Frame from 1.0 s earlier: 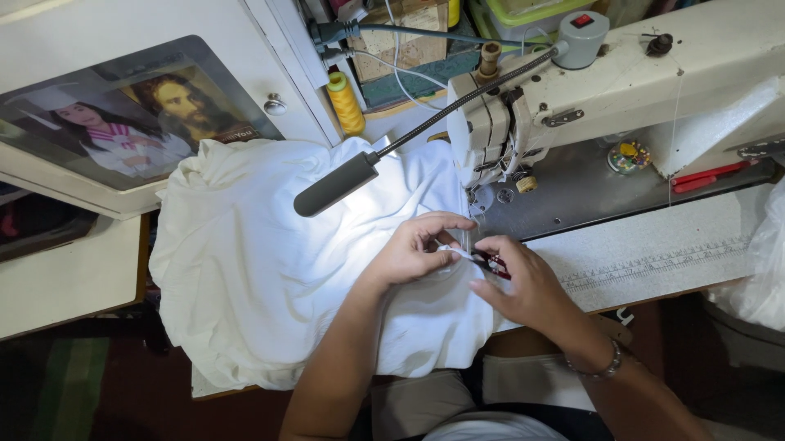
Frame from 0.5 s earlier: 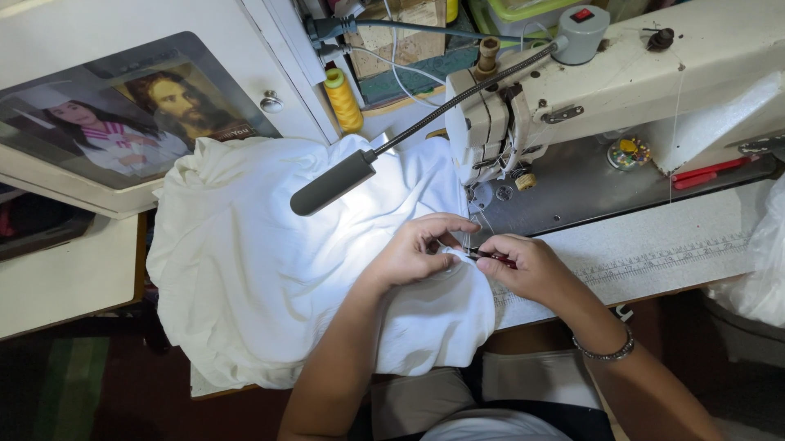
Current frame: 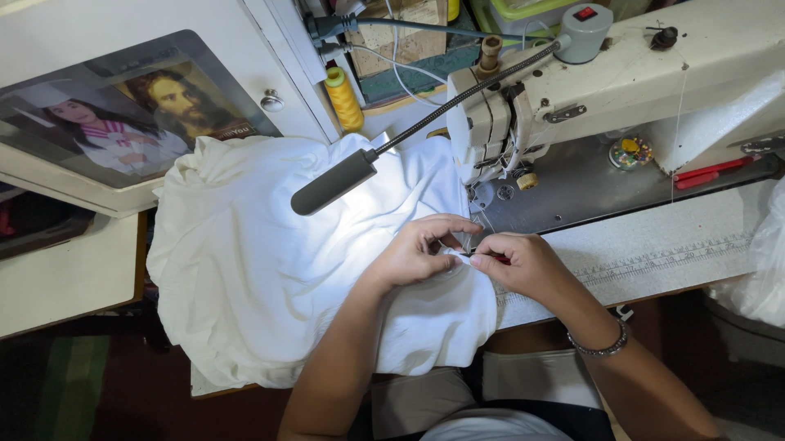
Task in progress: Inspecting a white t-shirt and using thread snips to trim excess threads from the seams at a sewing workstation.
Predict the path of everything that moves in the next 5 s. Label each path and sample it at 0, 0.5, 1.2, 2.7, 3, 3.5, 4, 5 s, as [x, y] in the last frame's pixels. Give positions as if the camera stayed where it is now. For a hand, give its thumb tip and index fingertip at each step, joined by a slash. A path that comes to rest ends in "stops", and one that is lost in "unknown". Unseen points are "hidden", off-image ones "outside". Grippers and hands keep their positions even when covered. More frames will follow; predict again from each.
white t-shirt: [316, 260] [317, 262] [325, 234] [315, 222] [299, 261] [300, 262] [292, 266] [275, 272]
red thread snips: [488, 256] [501, 240] outside outside outside [567, 231] [581, 224] [581, 224]
left hand: [459, 261]/[478, 229] [459, 271]/[484, 244] [411, 230]/[430, 210] [399, 215]/[403, 188] [377, 207]/[369, 178] [284, 242]/[267, 213] [320, 289]/[285, 261] [302, 291]/[282, 266]
right hand: [476, 255]/[478, 262] [486, 248]/[480, 231] outside outside outside [567, 249]/[567, 219] [405, 235]/[395, 219] [365, 30]/[363, 8]

